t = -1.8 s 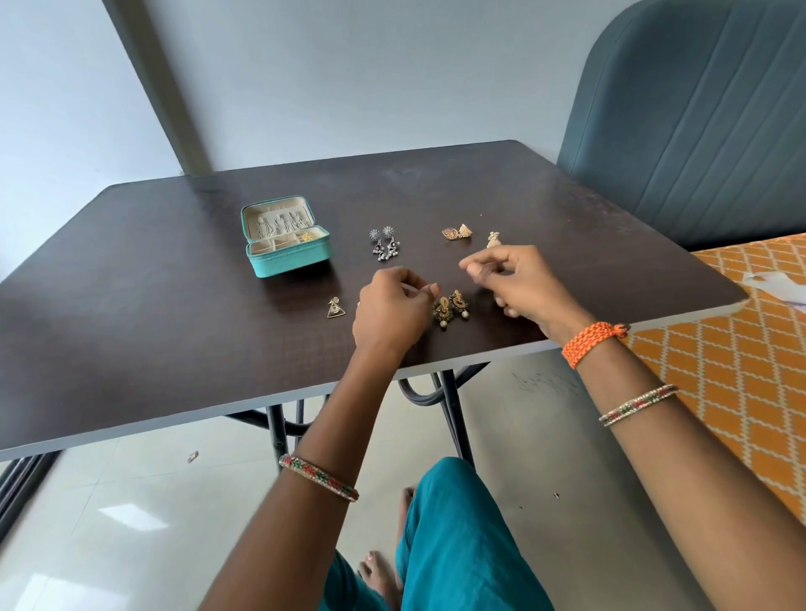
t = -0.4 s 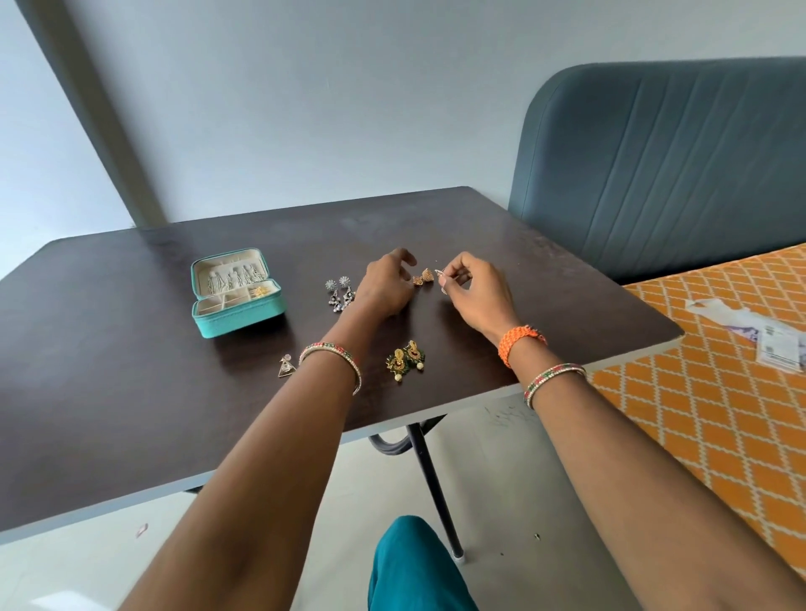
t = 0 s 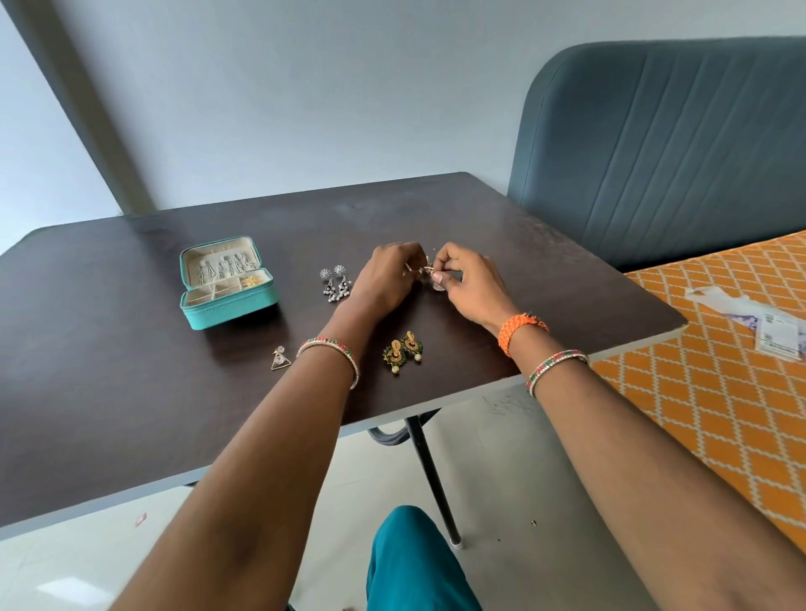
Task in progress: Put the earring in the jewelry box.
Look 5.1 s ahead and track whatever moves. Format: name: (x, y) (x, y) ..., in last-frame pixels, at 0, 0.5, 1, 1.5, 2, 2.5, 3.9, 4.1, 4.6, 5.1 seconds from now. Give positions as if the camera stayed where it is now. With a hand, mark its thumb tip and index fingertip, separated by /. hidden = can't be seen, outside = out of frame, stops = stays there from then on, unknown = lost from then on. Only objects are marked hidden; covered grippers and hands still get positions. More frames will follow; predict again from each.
gold bell-shaped earring: (422, 272) (418, 269) (413, 271) (388, 278) (395, 307) (386, 302) stops
gold bell-shaped earring: (437, 280) (437, 282) (438, 257) (411, 269) (405, 302) (401, 297) stops
green and gold pearl-drop earring: (394, 357) (394, 357) (394, 357) (394, 357) (394, 357) (394, 357) (396, 353) (395, 354) (367, 327) (271, 345)
green and gold pearl-drop earring: (412, 345) (412, 345) (412, 345) (412, 345) (412, 345) (412, 345) (408, 345) (409, 338) (403, 326) (311, 336)
left hand: (411, 275)/(420, 269) (412, 285)/(425, 266) (420, 252)/(414, 254) (387, 256)/(389, 261) (393, 287)/(394, 293) (386, 280)/(379, 287) (392, 325)/(380, 342) (394, 331)/(383, 338) (353, 309)/(351, 313) (254, 327)/(261, 311)
right hand: (436, 275)/(439, 275) (434, 276)/(437, 277) (437, 250)/(441, 255) (414, 263)/(415, 262) (406, 291)/(407, 296) (406, 287)/(409, 286) (411, 337)/(407, 342) (403, 339)/(410, 338) (403, 317)/(408, 310) (306, 330)/(288, 307)

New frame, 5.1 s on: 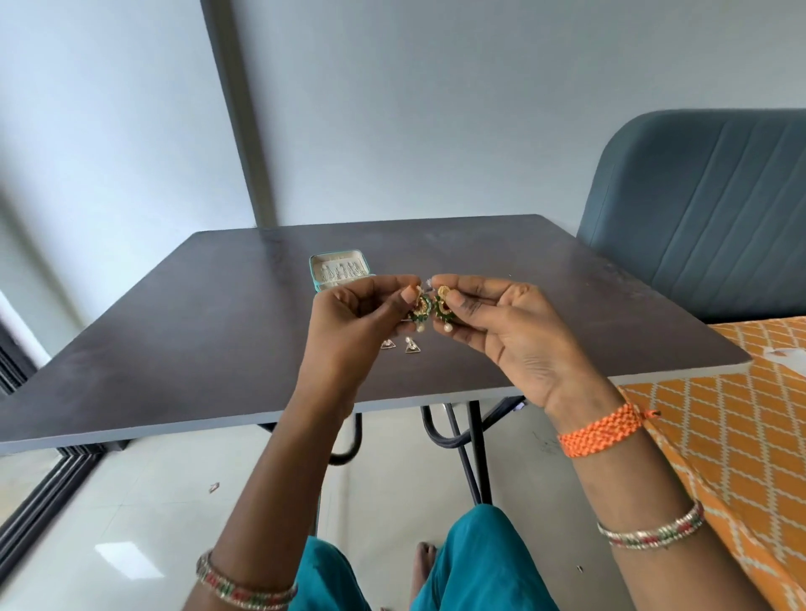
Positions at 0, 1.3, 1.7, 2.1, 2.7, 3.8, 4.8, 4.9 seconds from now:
green and gold pearl-drop earring: (422, 307) (376, 306) (328, 317) (327, 260) (329, 285) (326, 297) stops
green and gold pearl-drop earring: (443, 307) (412, 302) (381, 296) (344, 254) (345, 276) (328, 283) (331, 295) (330, 295)
left hand: (413, 294)/(420, 284) (361, 310)/(368, 284) (319, 310)/(323, 298) (322, 259)/(323, 252) (327, 285)/(328, 277) (323, 284)/(315, 290) stops
right hand: (444, 301)/(433, 286) (423, 309)/(399, 284) (373, 282)/(362, 272) (339, 246)/(336, 237) (347, 275)/(343, 261) (332, 280)/(327, 271) (349, 282)/(324, 279) (359, 272)/(329, 268)

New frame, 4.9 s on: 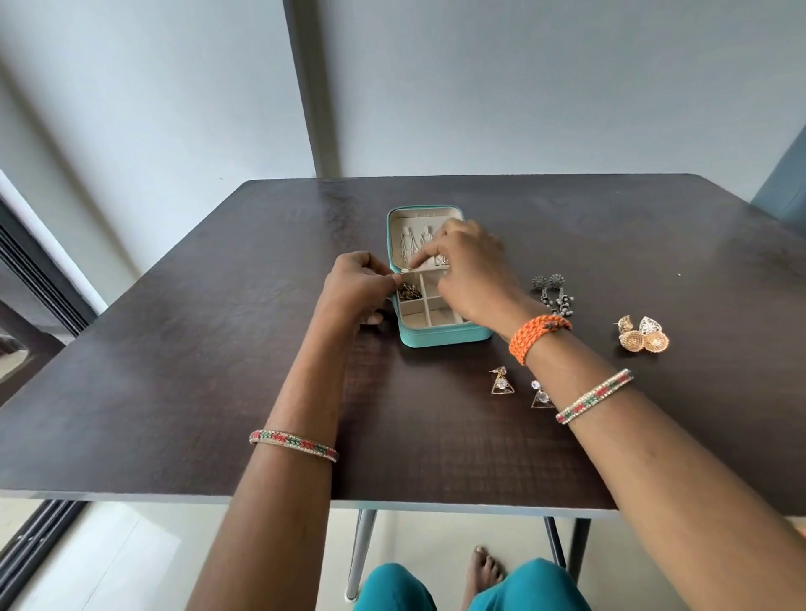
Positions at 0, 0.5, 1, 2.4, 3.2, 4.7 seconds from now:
triangular earring: (501, 382) (501, 382) (501, 382) (545, 376) (562, 409) (433, 266)
triangular earring: (540, 396) (540, 396) (540, 396) (571, 386) (591, 404) (450, 269)
left hand: (401, 270)/(391, 276) (420, 237)/(428, 235) (511, 354)/(505, 358) (553, 374)/(569, 356) (541, 389)/(540, 377) (421, 268)/(421, 252)
right hand: (457, 262)/(414, 253) (670, 297)/(619, 279) (608, 353)/(569, 349) (578, 370)/(564, 334) (623, 403)/(572, 350) (454, 267)/(448, 255)

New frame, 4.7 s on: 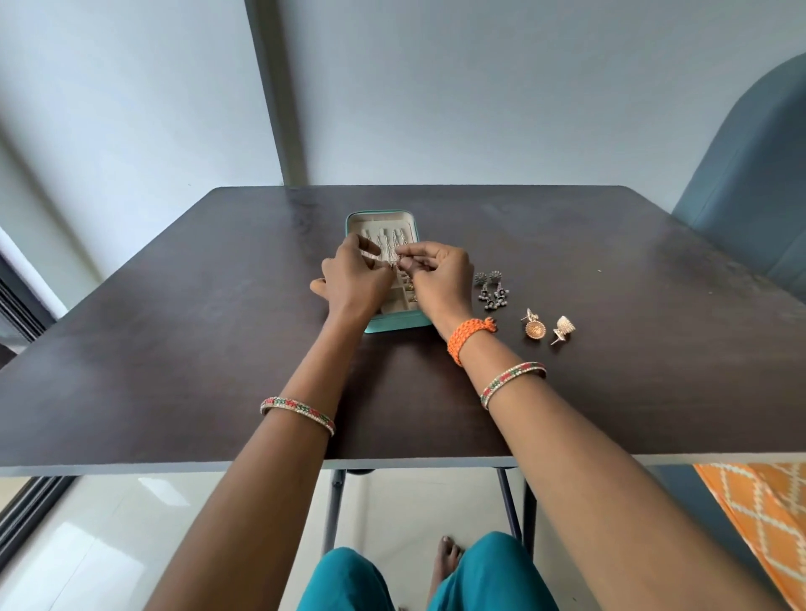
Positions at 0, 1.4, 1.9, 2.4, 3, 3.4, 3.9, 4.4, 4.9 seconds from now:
triangular earring: (385, 263) (365, 268) (386, 280) hidden hidden hidden hidden hidden hidden
triangular earring: (401, 266) (386, 272) (392, 280) hidden hidden hidden hidden hidden hidden
silver dangling earring: (484, 290) (484, 290) (484, 290) (484, 290) (484, 290) (485, 293) (492, 281) (507, 262) (493, 261)
silver dangling earring: (497, 290) (497, 290) (497, 290) (497, 290) (500, 290) (498, 290) (505, 280) (523, 232) (513, 254)
left hand: (375, 265)/(375, 251) (347, 278)/(359, 252) (348, 275)/(358, 251) (429, 237)/(441, 233) (470, 282)/(469, 277) (476, 279)/(476, 277) (486, 260)/(487, 268) (502, 226)/(507, 234) (468, 231)/(482, 240)
right hand: (405, 264)/(399, 254) (393, 270)/(387, 267) (428, 268)/(391, 262) (531, 264)/(515, 264) (497, 269)/(502, 276) (500, 270)/(500, 275) (508, 259)/(508, 262) (528, 212)/(526, 214) (515, 236)/(506, 236)

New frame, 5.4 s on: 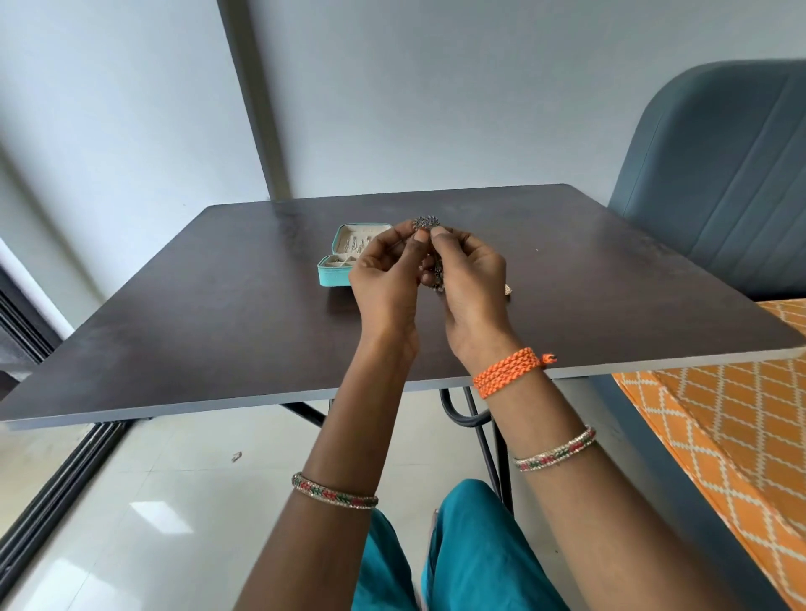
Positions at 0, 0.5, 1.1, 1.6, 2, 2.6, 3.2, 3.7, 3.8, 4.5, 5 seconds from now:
silver dangling earring: (422, 248) (421, 231) (416, 249) (348, 272) (304, 250) (318, 252) (335, 270) (340, 284) stops
silver dangling earring: (435, 252) (433, 234) (438, 243) (371, 251) (334, 238) (356, 264) (362, 266) (361, 270) (356, 268) (335, 270) (337, 282)
left hand: (423, 237)/(420, 229) (419, 218)/(423, 207) (406, 226)/(413, 228) (335, 249)/(341, 250) (296, 232)/(301, 237) (307, 241)/(312, 244) (328, 270)/(332, 275) (334, 272)/(332, 271) (327, 269)/(330, 264) (321, 277)/(317, 268) (321, 278)/(317, 269)
right hand: (433, 232)/(424, 236) (434, 210)/(431, 210) (446, 223)/(443, 220) (378, 235)/(377, 237) (340, 227)/(336, 229) (362, 257)/(356, 264) (366, 257)/(357, 262) (363, 254)/(356, 258) (362, 252)/(356, 255) (343, 261)/(342, 267) (331, 276)/(350, 275)

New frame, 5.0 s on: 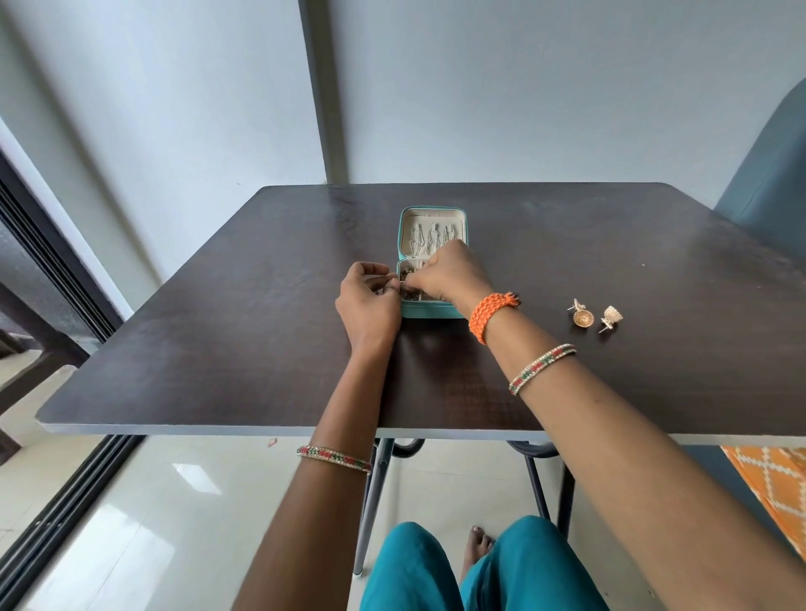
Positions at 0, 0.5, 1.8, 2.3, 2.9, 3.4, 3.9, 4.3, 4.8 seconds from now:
gold bell-shaped earring: (581, 315) hidden (574, 325) (584, 317) (552, 295) (495, 298) (424, 248) (428, 279) (420, 273)
gold bell-shaped earring: (609, 319) (609, 319) (613, 309) (604, 312) (571, 295) (519, 300) (464, 264) (442, 285) (439, 288)
left hand: (390, 282)/(386, 272) (393, 279)/(392, 271) (580, 286)/(562, 307) (585, 313)/(579, 320) (545, 287)/(543, 275) (493, 297)/(487, 284) (422, 238)/(418, 237) (422, 264)/(422, 262) (416, 265)/(416, 264)
right hand: (401, 281)/(422, 281) (457, 250)/(461, 253) (603, 314)/(611, 315) (609, 303)/(606, 307) (579, 293)/(575, 289) (524, 297)/(523, 291) (459, 261)/(462, 260) (436, 276)/(438, 273) (437, 287)/(451, 286)

